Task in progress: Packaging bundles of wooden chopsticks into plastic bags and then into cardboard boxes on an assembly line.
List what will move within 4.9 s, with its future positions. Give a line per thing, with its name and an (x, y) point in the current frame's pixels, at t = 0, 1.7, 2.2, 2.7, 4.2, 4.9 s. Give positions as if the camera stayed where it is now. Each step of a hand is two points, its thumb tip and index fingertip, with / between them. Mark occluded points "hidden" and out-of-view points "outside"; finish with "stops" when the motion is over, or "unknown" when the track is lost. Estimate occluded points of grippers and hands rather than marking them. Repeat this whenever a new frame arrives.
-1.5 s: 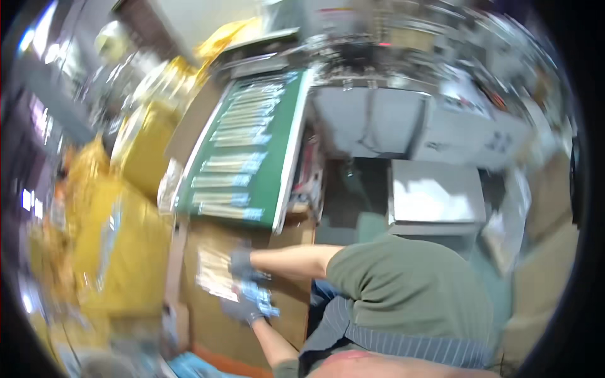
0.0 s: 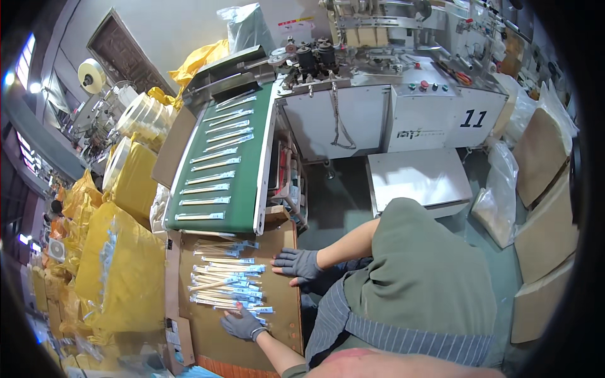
bundle of wrapped chopsticks: (227, 283) (225, 262) (187, 318) (213, 338) (292, 357) (297, 329)
blue panda plastic bag: hidden outside outside outside (249, 351) (254, 347)
left hand: (237, 305)/(225, 313) (211, 282)/(220, 288) (209, 312)/(198, 311) (252, 322)/(231, 316) (251, 344)/(256, 349) (301, 339)/(288, 337)
right hand: (292, 284)/(274, 268) (210, 232)/(215, 218) (200, 311)/(196, 304) (231, 344)/(205, 322) (263, 346)/(261, 349) (282, 314)/(288, 321)

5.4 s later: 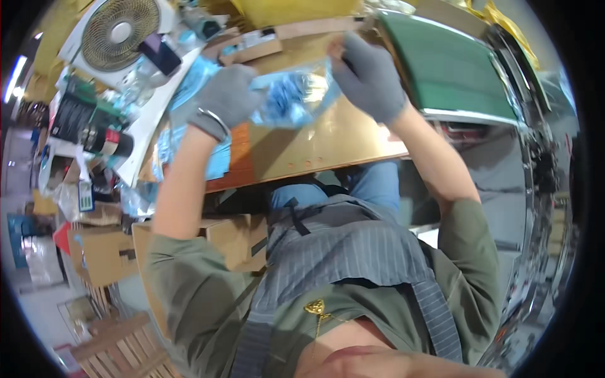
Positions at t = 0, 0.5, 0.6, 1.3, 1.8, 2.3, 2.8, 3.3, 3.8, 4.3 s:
bundle of wrapped chopsticks: (291, 96) (277, 76) (280, 67) (265, 96) (262, 98) stops
blue panda plastic bag: (288, 94) (275, 57) (272, 46) (266, 104) (263, 103) stops
bundle of wrapped chopsticks: hidden hidden hidden (525, 104) (525, 104) (525, 104) (525, 104) (525, 104) (525, 104) (363, 25)
left hand: (264, 91)/(251, 90) (240, 32)/(229, 39) (233, 32)/(222, 40) (265, 127)/(259, 117) (320, 95)/(306, 80) (307, 95)/(290, 82) (314, 97)/(297, 83) (312, 102)/(298, 89) (326, 99)/(306, 87) (330, 90)/(316, 79)
right hand: (333, 61)/(334, 55) (318, 19)/(312, 23) (307, 13)/(303, 22) (311, 146)/(316, 131) (324, 164)/(326, 141) (328, 164)/(327, 146) (329, 191)/(335, 151) (365, 148)/(370, 133) (402, 137)/(415, 118) (331, 121)/(338, 98)

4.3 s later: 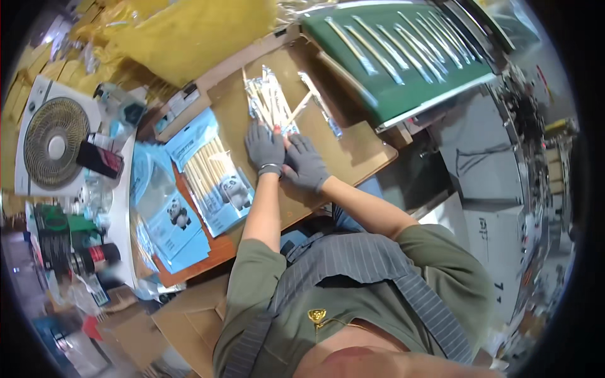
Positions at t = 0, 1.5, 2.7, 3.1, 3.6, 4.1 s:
bundle of wrapped chopsticks: (270, 102) (291, 110) (302, 100) stops
left hand: (278, 128)/(260, 119) (273, 133)/(261, 127) (266, 129)/(251, 128) stops
right hand: (290, 162)/(289, 136) (276, 163)/(280, 127) (338, 173)/(341, 155) stops

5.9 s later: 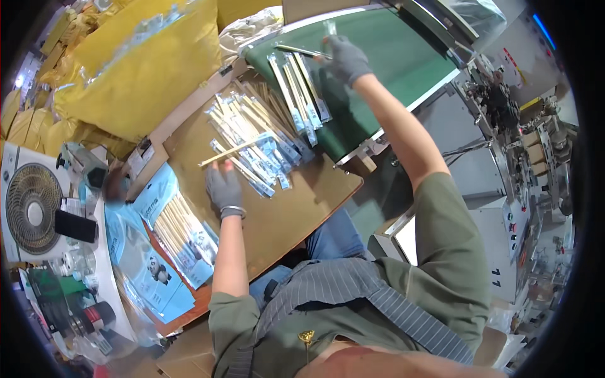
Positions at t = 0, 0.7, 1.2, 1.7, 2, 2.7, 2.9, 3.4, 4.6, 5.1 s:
bundle of wrapped chopsticks: (257, 137) (250, 137) (236, 166) (223, 178) (259, 257) (273, 284) (269, 287) (272, 292) (267, 223) (142, 219)
blue panda plastic bag: (144, 263) (144, 263) (144, 263) (144, 263) (144, 263) (140, 265) (143, 265) (175, 233) (233, 231) (140, 218)
left hand: (228, 164)/(216, 163) (235, 141)/(226, 139) (213, 139)/(225, 143) (241, 198)/(213, 164) (251, 255)/(253, 224) (163, 288)/(157, 282) (154, 284)/(155, 287) (186, 246)/(186, 242) (183, 254)/(176, 251) (112, 252)/(112, 252)
right hand: (316, 60)/(324, 45) (251, 136)/(247, 118) (219, 149)/(223, 150) (221, 204)/(209, 144) (219, 248)/(199, 200) (235, 261)/(234, 263) (230, 266)/(231, 269) (230, 275)/(208, 259) (243, 206)/(240, 202) (161, 199)/(159, 194)

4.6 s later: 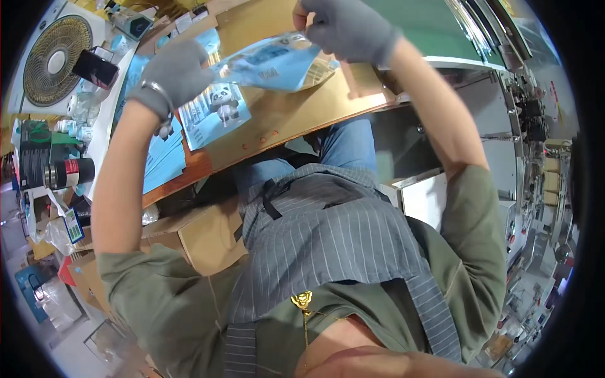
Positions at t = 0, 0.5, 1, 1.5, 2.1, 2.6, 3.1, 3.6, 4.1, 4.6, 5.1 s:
blue panda plastic bag: (212, 99) (212, 99) (212, 99) (193, 69) (211, 76) (235, 98) (293, 163) (195, 307) (222, 252) hidden hidden
bundle of wrapped chopsticks: (312, 70) (183, 46) (209, 68) (214, 76) (229, 89) (257, 103) (286, 120) (138, 274) (214, 251) hidden hidden
blue panda plastic bag: (276, 64) (178, 45) (211, 80) (190, 59) (209, 65) (235, 88) (288, 144) (154, 287) (218, 251) hidden hidden
left hand: (213, 70)/(204, 72) (131, 67)/(129, 72) (186, 99)/(193, 108) (136, 68)/(141, 65) (148, 72)/(153, 67) (166, 114)/(191, 112) (269, 154)/(274, 142) (153, 313)/(157, 292) (224, 270)/(227, 267) (147, 261)/(149, 249) (236, 80)/(230, 70)
right hand: (311, 19)/(307, 21) (217, 19)/(215, 18) (234, 68)/(245, 77) (209, 30)/(202, 38) (246, 19)/(240, 32) (269, 59)/(261, 47) (323, 198)/(294, 171) (186, 269)/(139, 249) (185, 216)/(170, 173) (228, 187)/(209, 170) (339, 109)/(348, 86)

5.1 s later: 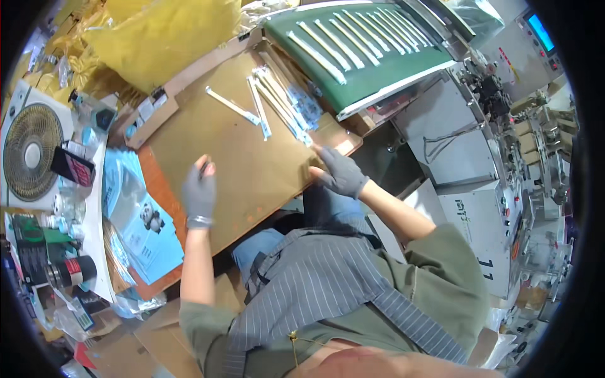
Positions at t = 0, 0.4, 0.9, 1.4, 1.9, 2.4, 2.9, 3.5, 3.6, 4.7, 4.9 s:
bundle of wrapped chopsticks: (282, 104) (276, 102) (233, 134) (226, 135) (229, 136) (230, 134) (231, 137) (230, 137) (230, 137) (249, 122) (235, 137)
left hand: (209, 168)/(201, 158) (268, 104)/(240, 96) (208, 145)/(205, 145) (203, 148)/(190, 145) (215, 147)/(201, 141) (220, 144)/(199, 141) (225, 149)/(200, 143) (223, 151)/(202, 141) (223, 152)/(202, 142) (214, 125)/(219, 124) (212, 113)/(228, 116)
right hand: (312, 172)/(314, 144) (284, 115)/(291, 93) (281, 155)/(278, 136) (301, 165)/(299, 145) (302, 164)/(298, 145) (303, 164)/(301, 145) (305, 168)/(302, 148) (309, 167)/(304, 148) (316, 160)/(309, 142) (256, 80)/(280, 76) (221, 126)/(241, 111)

